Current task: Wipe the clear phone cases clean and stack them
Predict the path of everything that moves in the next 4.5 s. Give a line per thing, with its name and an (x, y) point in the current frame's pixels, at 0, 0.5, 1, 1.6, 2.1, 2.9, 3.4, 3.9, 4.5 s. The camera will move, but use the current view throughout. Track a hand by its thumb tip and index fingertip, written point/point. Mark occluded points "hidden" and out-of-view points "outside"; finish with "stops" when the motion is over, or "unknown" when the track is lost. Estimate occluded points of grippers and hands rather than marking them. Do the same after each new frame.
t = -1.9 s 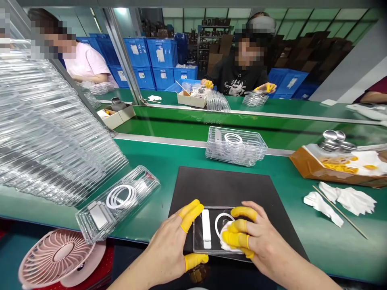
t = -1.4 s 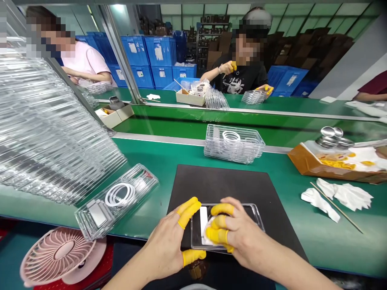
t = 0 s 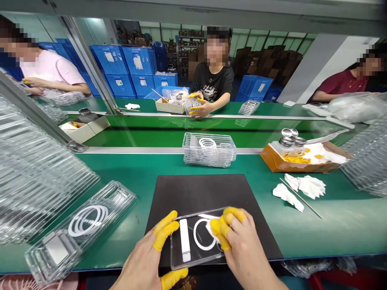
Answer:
white wiping cloth: (212, 226) (221, 224) (228, 242) (265, 193) (288, 137) (227, 270) (210, 260) (185, 267) outside
clear phone case with white ring: (205, 236) (206, 236) (207, 236) (206, 204) (202, 195) (221, 289) (217, 280) (223, 278) (221, 282)
left hand: (178, 260)/(177, 225) (178, 261)/(177, 225) (178, 262)/(178, 221) (178, 209)/(174, 201) (187, 213)/(178, 180) outside/(179, 258) outside/(184, 253) outside/(197, 265) outside/(191, 263)
right hand: (230, 230)/(221, 233) (228, 225)/(219, 229) (238, 237)/(228, 241) (277, 189)/(269, 187) (294, 126)/(291, 132) (250, 285)/(236, 283) (227, 276)/(212, 284) (204, 262)/(189, 270) outside

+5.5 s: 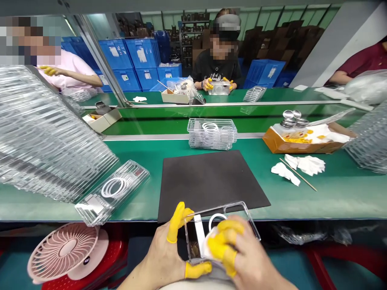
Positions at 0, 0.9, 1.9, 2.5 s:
white wiping cloth: (209, 244) (264, 219) (271, 232) (251, 192)
clear phone case with white ring: (221, 233) (218, 234) (224, 234) (232, 257)
left hand: (208, 266)/(188, 210) (199, 252)/(189, 210) (209, 262)/(187, 207) (207, 288)/(192, 225)
right hand: (234, 244)/(223, 242) (272, 228)/(269, 224) (280, 235)/(276, 229) (255, 194)/(253, 188)

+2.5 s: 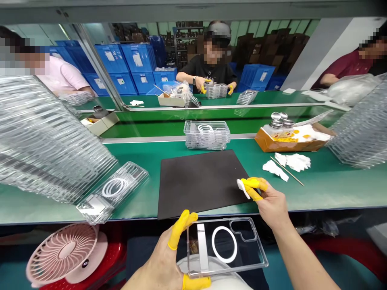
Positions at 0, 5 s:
clear phone case with white ring: (226, 246) (115, 181)

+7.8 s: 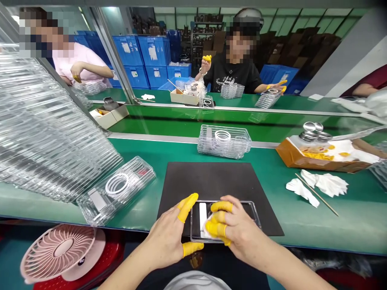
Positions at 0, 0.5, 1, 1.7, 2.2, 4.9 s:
white wiping cloth: (209, 227) (233, 226) (246, 209) (230, 226) (234, 212) (302, 145)
clear phone case with white ring: (224, 222) (224, 221) (223, 221) (224, 220) (225, 220) (222, 183)
left hand: (197, 243)/(197, 196) (195, 240)/(198, 197) (192, 232)/(194, 199) (194, 234)/(198, 199) (195, 235)/(198, 197) (206, 206)/(204, 168)
right hand: (226, 227)/(219, 233) (238, 224)/(228, 226) (254, 214)/(249, 215) (241, 225)/(230, 224) (241, 217)/(232, 219) (313, 144)/(311, 148)

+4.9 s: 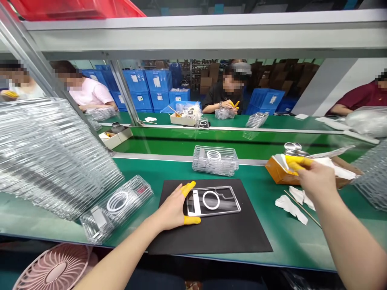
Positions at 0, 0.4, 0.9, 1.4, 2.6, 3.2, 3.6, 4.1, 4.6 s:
white wiping cloth: (282, 164) (236, 236) (205, 282) (229, 286) (218, 251) (186, 289) outside (271, 268) (249, 249)
clear phone case with white ring: (213, 201) (222, 272) (221, 270) (220, 269) (220, 265) (223, 266) (222, 263) (223, 267) (217, 287)
left hand: (198, 224)/(196, 186) outside/(193, 247) outside/(191, 243) outside/(188, 236) outside/(192, 237) outside/(194, 242) outside/(198, 246) outside/(186, 236) outside/(171, 242)
right hand: (290, 163)/(290, 166) (241, 236)/(238, 228) (220, 289)/(205, 285) outside/(235, 285) (229, 258)/(219, 258) (198, 288)/outside outside (285, 281)/(277, 275) (253, 247)/(248, 242)

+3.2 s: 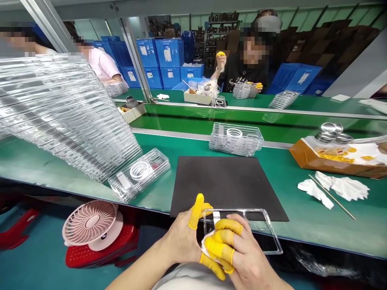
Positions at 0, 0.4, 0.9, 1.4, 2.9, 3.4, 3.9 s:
white wiping cloth: (208, 245) (221, 251) (288, 241) (270, 221) (267, 192) hidden hidden
clear phone case with white ring: (240, 233) (240, 230) (241, 233) (235, 248) (227, 230) (139, 169) (138, 168)
left hand: (222, 263)/(214, 209) (225, 259)/(219, 213) (220, 264)/(207, 203) (211, 271)/(193, 207) (207, 263)/(186, 200) (125, 188)/(89, 171) (136, 192)/(111, 169)
right hand: (220, 246)/(210, 251) (231, 259)/(221, 256) (302, 253)/(294, 246) (275, 221)/(268, 216) (270, 199)/(272, 188) unknown

